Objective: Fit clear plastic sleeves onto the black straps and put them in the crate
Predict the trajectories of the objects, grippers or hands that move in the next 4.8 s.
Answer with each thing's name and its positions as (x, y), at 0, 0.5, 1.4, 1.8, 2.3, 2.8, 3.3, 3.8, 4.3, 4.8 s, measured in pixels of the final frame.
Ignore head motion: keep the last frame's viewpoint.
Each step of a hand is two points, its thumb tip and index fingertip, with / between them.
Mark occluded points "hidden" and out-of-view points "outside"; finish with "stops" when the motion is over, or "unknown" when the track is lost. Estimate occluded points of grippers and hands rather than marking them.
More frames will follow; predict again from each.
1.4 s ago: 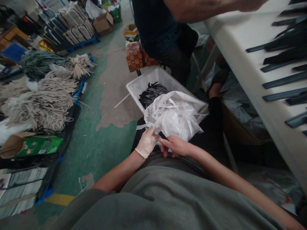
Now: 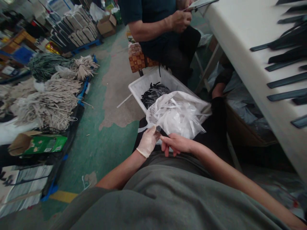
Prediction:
black strap: (163, 132) (161, 135) (159, 131) (164, 133) (175, 137) (182, 134) (168, 130) (164, 161) (171, 159) (186, 157)
clear plastic sleeve: (142, 128) (140, 127) (130, 122) (136, 126) (135, 125) (139, 125) (151, 131) (153, 155) (168, 158) (186, 157)
left hand: (155, 125)/(156, 128) (156, 127)/(156, 126) (145, 125)/(145, 126) (148, 125)/(148, 126) (144, 124)/(146, 124) (149, 126)/(152, 125) (153, 128)/(163, 131) (144, 113)/(151, 115) (168, 120)/(174, 117) (160, 93)/(166, 101)
right hand: (158, 137)/(164, 152) (156, 140)/(165, 155) (165, 134)/(162, 131) (170, 134)/(163, 124) (183, 141)/(175, 143) (190, 139)/(185, 138) (171, 129)/(166, 130) (187, 132)/(178, 133) (188, 116)/(180, 121) (169, 133)/(169, 138)

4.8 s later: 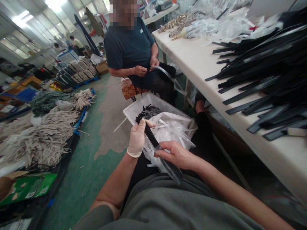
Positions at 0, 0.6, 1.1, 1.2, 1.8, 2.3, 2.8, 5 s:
black strap: (173, 174) (170, 170) (162, 150) (172, 144) (153, 88) hidden hidden hidden
clear plastic sleeve: (173, 174) (171, 172) (162, 150) (167, 142) (155, 89) hidden hidden hidden
left hand: (143, 119)/(149, 124) (141, 117)/(150, 123) (153, 135)/(159, 136) (143, 130)/(146, 130) (129, 88)/(130, 89) (164, 166)/(156, 174) (155, 161)/(156, 172) (150, 142)/(153, 138)
right hand: (156, 152)/(158, 157) (157, 151)/(159, 159) (172, 145)/(168, 148) (189, 140)/(185, 139) (189, 104)/(188, 95) (201, 144)/(197, 142) (164, 164)/(169, 168) (165, 125)/(159, 135)

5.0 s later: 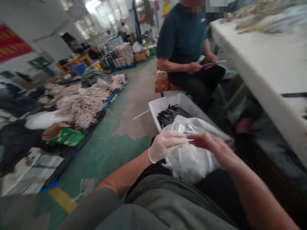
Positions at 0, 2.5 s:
left hand: (182, 145)/(186, 142) (188, 168)/(187, 168)
right hand: (205, 134)/(190, 141) (212, 113)/(208, 115)

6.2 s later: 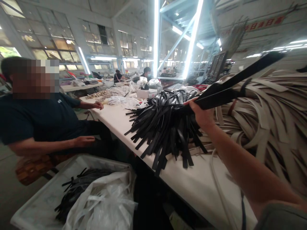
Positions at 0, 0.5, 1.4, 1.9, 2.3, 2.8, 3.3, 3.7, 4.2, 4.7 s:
bundle of black straps: (216, 95) (183, 142) outside outside outside outside outside outside outside outside

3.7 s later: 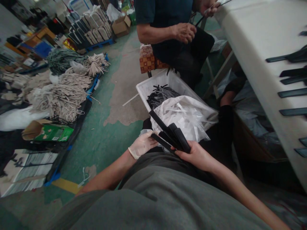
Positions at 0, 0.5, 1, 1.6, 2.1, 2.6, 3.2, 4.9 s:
clear plastic sleeve: (145, 132) (143, 132) (143, 134) (144, 133) (148, 131) (146, 128) (142, 128) (156, 137)
bundle of black straps: (183, 143) (180, 145) (180, 143) (181, 143) (174, 138) (166, 132) (167, 135) (184, 135)
black strap: (165, 144) (163, 145) (163, 144) (163, 143) (159, 139) (154, 135) (155, 137) (165, 142)
left hand: (152, 131)/(157, 133) (150, 132)/(155, 132) (151, 132)/(155, 132) (150, 132)/(151, 133) (162, 141)/(162, 141) (152, 133)/(152, 134) (154, 136)/(153, 137) unknown
right hand: (175, 152)/(172, 150) (172, 153)/(170, 152) (172, 151)/(169, 149) (173, 151)/(170, 149) (167, 146)/(164, 143) (161, 140)/(160, 136) (162, 142)/(161, 138) (170, 142)/(173, 146)

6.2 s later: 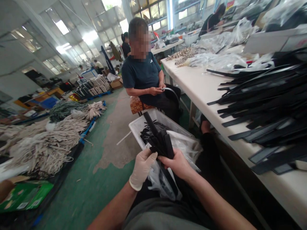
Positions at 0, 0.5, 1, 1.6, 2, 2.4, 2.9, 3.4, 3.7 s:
clear plastic sleeve: (171, 184) (162, 188) (163, 182) (156, 189) (130, 116) hidden hidden hidden hidden
bundle of black straps: (166, 151) (161, 156) (164, 152) (154, 162) (202, 157) (204, 157) (177, 166) (179, 172) (180, 186)
black strap: (168, 178) (159, 180) (159, 175) (150, 175) (125, 109) hidden hidden hidden hidden
left hand: (155, 154)/(157, 149) (148, 146)/(153, 148) (143, 139)/(147, 136) (136, 134)/(139, 132) (108, 93)/(113, 87) (152, 117)/(146, 114) (165, 164)/(165, 163) (167, 171)/(166, 171) (168, 174)/(168, 176)
right hand: (158, 158)/(161, 159) (154, 163)/(157, 166) (154, 157)/(153, 157) (152, 171)/(155, 173) (187, 160)/(182, 161) (192, 159)/(188, 160) (170, 174)/(168, 174) (174, 183)/(174, 184) (180, 195)/(183, 200)

